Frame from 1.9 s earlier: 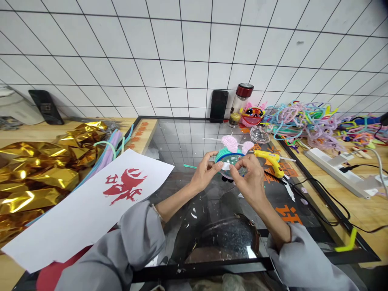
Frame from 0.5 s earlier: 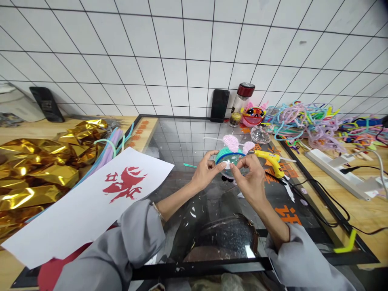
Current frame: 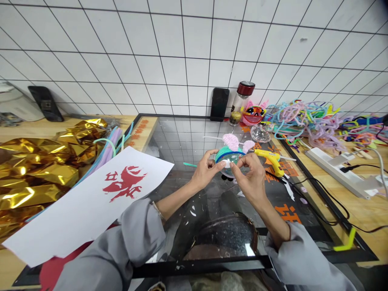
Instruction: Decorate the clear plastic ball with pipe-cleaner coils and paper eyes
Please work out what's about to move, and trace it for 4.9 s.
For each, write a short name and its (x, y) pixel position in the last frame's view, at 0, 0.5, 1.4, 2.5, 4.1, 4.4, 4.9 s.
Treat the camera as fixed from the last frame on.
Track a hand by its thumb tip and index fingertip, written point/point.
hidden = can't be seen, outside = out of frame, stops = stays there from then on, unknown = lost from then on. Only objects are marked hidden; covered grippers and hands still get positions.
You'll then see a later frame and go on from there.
yellow hot glue gun: (272, 158) (272, 158) (272, 158) (272, 158) (303, 141) (271, 155) (263, 160)
left hand: (226, 162)/(221, 153) (226, 164)/(219, 153) (225, 169)/(217, 157) (223, 171)/(223, 173) (223, 173)/(220, 181) stops
right hand: (233, 163)/(238, 170) (231, 167)/(234, 162) (232, 167)/(232, 170) (233, 175)/(228, 176) (289, 148)/(298, 153) (264, 164)/(275, 172) (259, 167)/(269, 177)

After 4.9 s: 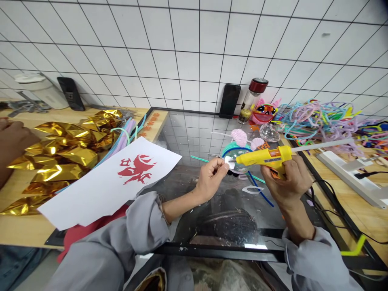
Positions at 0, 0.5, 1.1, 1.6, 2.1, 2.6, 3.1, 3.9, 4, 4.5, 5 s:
white oval paper eye: (230, 162) (229, 163) (228, 164) (229, 163) (228, 163) (229, 163) (228, 163) (229, 163) (228, 163) (230, 163) (237, 158)
yellow hot glue gun: (271, 158) (270, 158) (270, 159) (274, 158) (271, 159) (281, 153) (286, 147) (269, 156) stops
left hand: (228, 165)/(224, 173) (227, 165)/(225, 171) (227, 165)/(226, 171) (228, 166)/(227, 171) (227, 165)/(227, 170) (228, 166)/(228, 169) (227, 167)/(227, 171) (227, 167)/(223, 174) (227, 166)/(223, 173) (230, 167)/(225, 174) (223, 151)/(222, 145)
right hand: (267, 164)/(276, 174) (267, 165)/(274, 172) (266, 166)/(274, 175) (269, 165)/(277, 175) (268, 166)/(277, 176) (271, 162)/(282, 172) (280, 158)/(280, 161) (273, 162)/(274, 157) (273, 160)/(275, 154) (237, 173)/(233, 171) (245, 158)/(245, 163)

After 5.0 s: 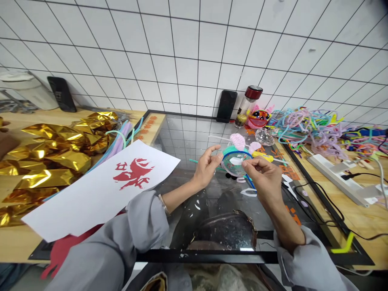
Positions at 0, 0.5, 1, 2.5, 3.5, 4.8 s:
left hand: (223, 154)/(221, 148) (226, 154)/(226, 150) (232, 161)/(227, 152) (232, 161)/(226, 152) unknown
right hand: (244, 161)/(244, 165) (239, 163)/(239, 168) (239, 163)/(239, 169) (238, 163)/(250, 157) (242, 163)/(253, 155) (247, 178)/(243, 175)

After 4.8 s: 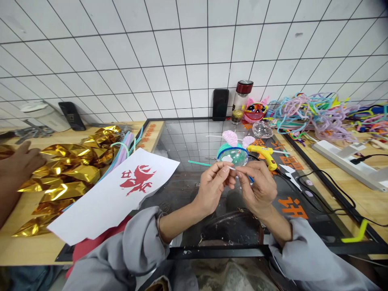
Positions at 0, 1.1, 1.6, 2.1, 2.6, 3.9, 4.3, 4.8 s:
white oval paper eye: (232, 168) (233, 171) (231, 169) (231, 174) (231, 172) (221, 159) stops
left hand: (230, 168)/(233, 167) (231, 170)/(232, 174) (222, 166)/(227, 169) (232, 175)/(231, 178) (231, 175)/(231, 176) (218, 159)/(221, 164) stops
right hand: (240, 173)/(235, 171) (237, 171)/(234, 176) (237, 168)/(235, 172) (264, 149)/(268, 150) unknown

